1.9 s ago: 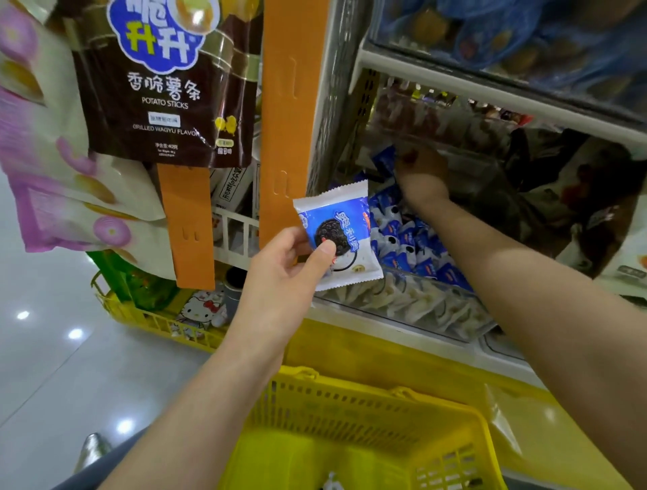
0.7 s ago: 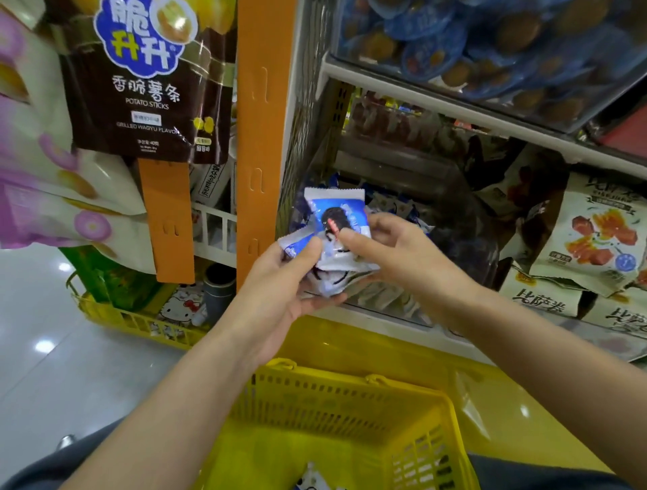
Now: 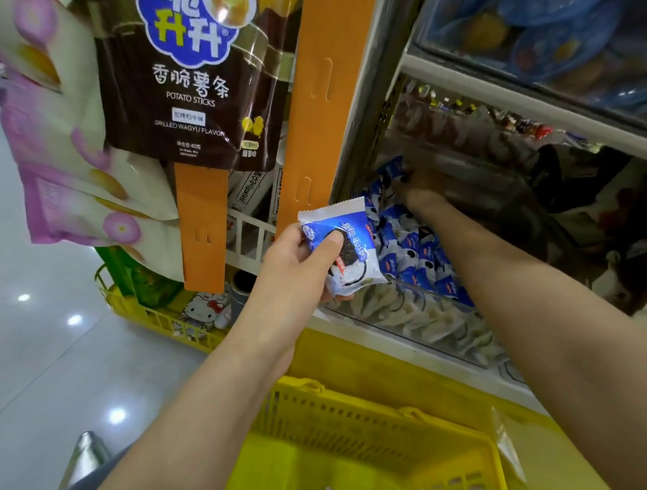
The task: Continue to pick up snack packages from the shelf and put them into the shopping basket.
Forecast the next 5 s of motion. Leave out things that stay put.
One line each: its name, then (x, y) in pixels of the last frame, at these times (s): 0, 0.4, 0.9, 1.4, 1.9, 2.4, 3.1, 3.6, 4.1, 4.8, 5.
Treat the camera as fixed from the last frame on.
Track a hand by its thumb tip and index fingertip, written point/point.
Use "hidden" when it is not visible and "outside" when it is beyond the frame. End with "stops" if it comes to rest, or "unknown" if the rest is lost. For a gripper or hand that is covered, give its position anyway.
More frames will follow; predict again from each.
blue and white Oreo packet: (393, 174) (382, 192) hidden hidden hidden hidden hidden hidden hidden hidden hidden
blue and white Oreo packet: (342, 245) (339, 242) (319, 232) (355, 271) (395, 363) (433, 362) (419, 394) (435, 402) (475, 323) (435, 326) (438, 333)
left hand: (342, 230)/(346, 221) (339, 223)/(344, 212) (317, 214)/(318, 200) (360, 260)/(360, 242) (398, 316)/(401, 315) (433, 355)/(419, 343) (416, 343)/(421, 359) (428, 342)/(428, 368) (418, 320)/(431, 344) (431, 334)/(412, 284) (431, 348)/(430, 316)
right hand: (392, 181)/(401, 177) (387, 194)/(391, 203) (362, 182)/(382, 198) (405, 173)/(387, 183) (399, 324)/(393, 329) (450, 335)/(451, 344) (411, 361)/(406, 347) (433, 341)/(431, 351) (511, 303)/(513, 301) (439, 331)/(427, 316) (435, 335)/(427, 321)

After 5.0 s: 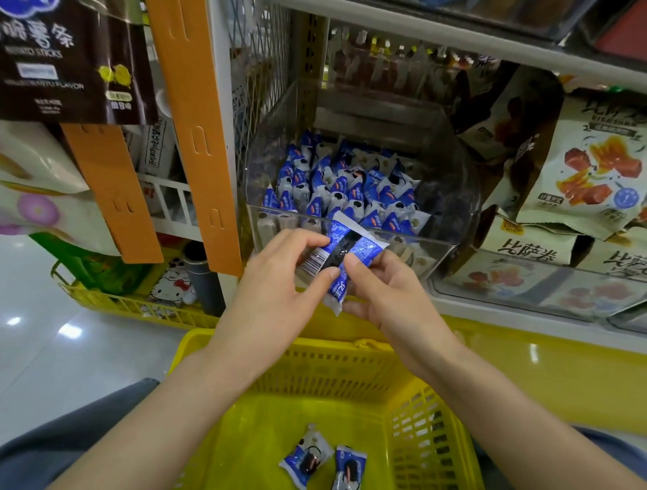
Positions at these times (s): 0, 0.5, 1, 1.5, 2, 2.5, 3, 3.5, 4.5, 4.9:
blue and white Oreo packet: (344, 255) (341, 258) (327, 270) (329, 268) (316, 250) (311, 230) (268, 161) (272, 161) (295, 171) (289, 174)
blue and white Oreo packet: hidden hidden hidden hidden hidden hidden hidden hidden (327, 202) (266, 210)
left hand: (337, 268)/(334, 239) (335, 274)/(333, 262) (316, 258)/(316, 252) (314, 267)/(319, 243) (325, 244)/(331, 222) (317, 227)/(323, 221) (277, 171)/(273, 158) (280, 168)/(274, 154) (285, 189)/(286, 178) (261, 164)/(281, 169)
right hand: (342, 256)/(337, 247) (335, 265)/(338, 262) (323, 274)/(335, 274) (329, 263)/(333, 249) (303, 292)/(324, 215) (321, 250)/(314, 248) (355, 122)/(352, 128) (349, 153)/(353, 149) (335, 177)/(330, 186) (298, 182)/(284, 187)

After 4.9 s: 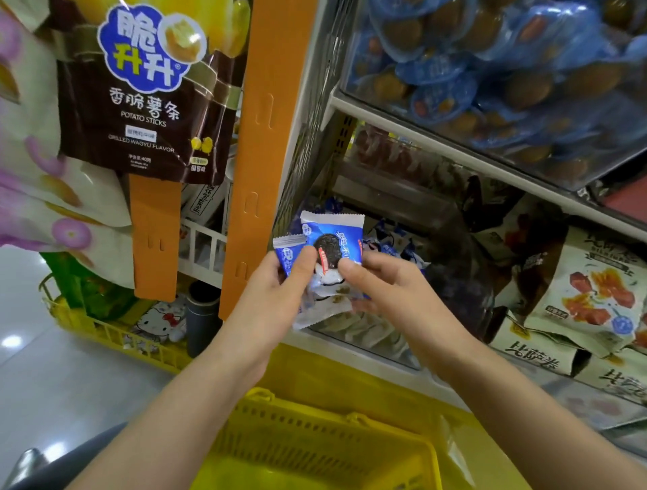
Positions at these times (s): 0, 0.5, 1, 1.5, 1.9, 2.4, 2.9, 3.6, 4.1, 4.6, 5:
blue and white Oreo packet: (333, 253) (375, 203) (359, 207) (352, 210) hidden hidden hidden hidden hidden hidden hidden
blue and white Oreo packet: (306, 283) (299, 254) (301, 248) (303, 249) (315, 259) (337, 340) (367, 333) (355, 386) (385, 344) (356, 330) (365, 348)
left hand: (316, 246)/(323, 245) (317, 249)/(305, 231) (317, 243)/(306, 220) (320, 246)/(307, 221) (330, 256)/(314, 233) (343, 297)/(353, 302) (377, 339)/(364, 332) (365, 344)/(370, 357) (353, 329)/(353, 338) (351, 322)/(362, 306) (381, 355)/(374, 313)
right hand: (338, 261)/(323, 262) (379, 202)/(377, 208) (367, 203)/(370, 204) (353, 214)/(355, 218) (359, 188)/(353, 199) (352, 304)/(350, 319) (394, 319)/(385, 324) (364, 362)/(364, 355) (407, 322)/(403, 329) (379, 350)/(372, 339) (360, 353)/(367, 356)

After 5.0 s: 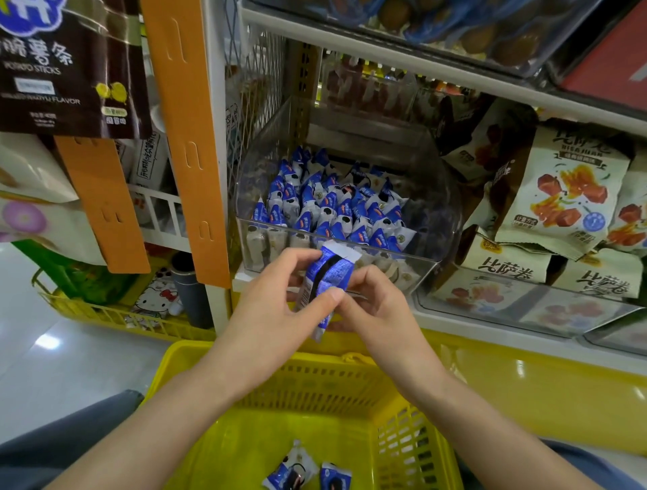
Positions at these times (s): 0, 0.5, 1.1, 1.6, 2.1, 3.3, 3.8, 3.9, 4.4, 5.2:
blue and white Oreo packet: (328, 283) (316, 286) (320, 258) (358, 149) (328, 155) hidden hidden hidden hidden hidden
blue and white Oreo packet: hidden hidden hidden hidden hidden hidden (341, 143) (319, 155) (323, 300) (323, 320)
left hand: (341, 285)/(333, 248) (304, 260)/(322, 257) (308, 237)/(312, 223) (301, 221)/(295, 236) (298, 217)/(298, 237) (300, 217)/(302, 238) (299, 217)/(309, 207) (288, 215)/(288, 195) (318, 284)/(319, 279) (326, 296)/(322, 298)
right hand: (325, 289)/(332, 290) (315, 288)/(324, 270) (325, 266)/(322, 245) (354, 150)/(358, 140) (332, 151)/(341, 145) (355, 170)/(359, 168) (353, 119)/(350, 122) (333, 137)/(333, 132) (335, 260)/(324, 279) (338, 291)/(331, 298)

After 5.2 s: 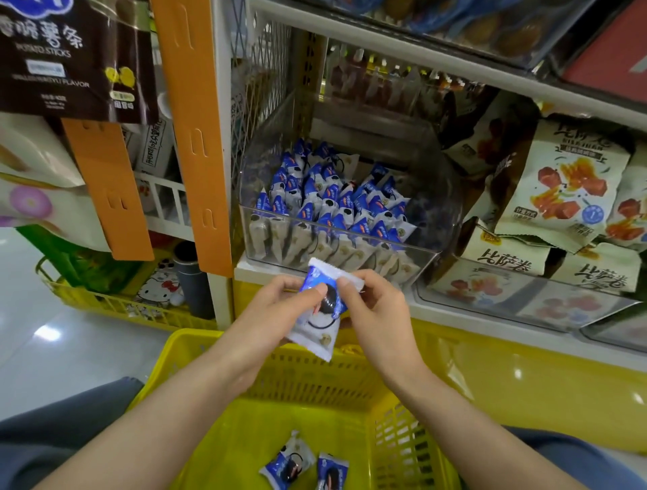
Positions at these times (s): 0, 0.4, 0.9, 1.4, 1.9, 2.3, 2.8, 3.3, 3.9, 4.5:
blue and white Oreo packet: (323, 307) (309, 292) (310, 301) (312, 327) (320, 266) (326, 276) (334, 287) (321, 297) (332, 288) (321, 277)
left hand: (327, 283)/(322, 286) (304, 261)/(308, 258) (309, 275)/(311, 280) (318, 277)/(318, 301) (295, 249)/(325, 268) (310, 259)/(324, 257) (333, 292)/(335, 274) (306, 274)/(316, 266) (325, 272)/(339, 269) (299, 251)/(309, 249)
right hand: (339, 279)/(331, 286) (305, 318)/(304, 294) (319, 288)/(323, 273) (320, 297)/(323, 300) (343, 284)/(337, 286) (348, 269)/(345, 254) (332, 284)/(336, 275) (315, 298)/(324, 278) (308, 309)/(337, 264) (318, 291)/(321, 275)

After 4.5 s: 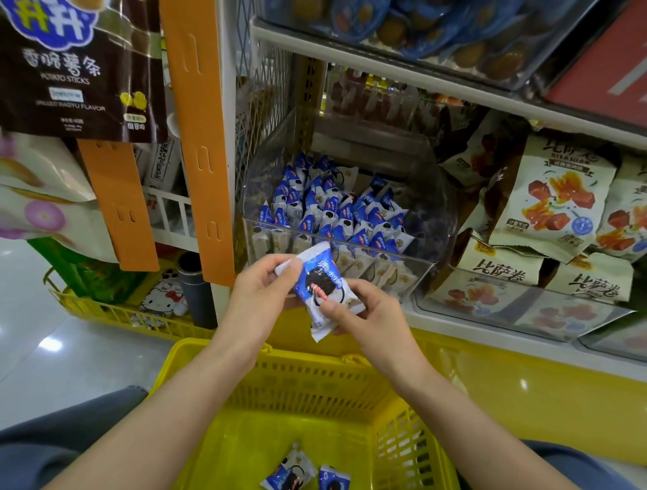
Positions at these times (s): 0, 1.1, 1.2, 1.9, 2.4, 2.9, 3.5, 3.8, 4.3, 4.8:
blue and white Oreo packet: (320, 288) (367, 157) (360, 157) hidden hidden hidden hidden hidden hidden hidden
blue and white Oreo packet: hidden hidden hidden hidden hidden hidden hidden (378, 152) (321, 209) (318, 322)
left hand: (300, 262)/(309, 260) (293, 223)/(294, 239) (292, 222)/(295, 240) (294, 221)/(298, 236) (295, 224)/(298, 234) (295, 225)/(299, 234) (296, 230)/(299, 235) (294, 227)/(298, 237) (306, 225)/(297, 197) (322, 309)/(324, 296)
right hand: (317, 301)/(321, 285) (368, 158)/(380, 148) (359, 156)/(368, 150) (337, 175)/(338, 166) (343, 166)/(345, 169) (359, 156)/(356, 166) (379, 176)/(380, 176) (377, 135)/(380, 131) (339, 201)/(336, 191) (328, 291)/(322, 298)

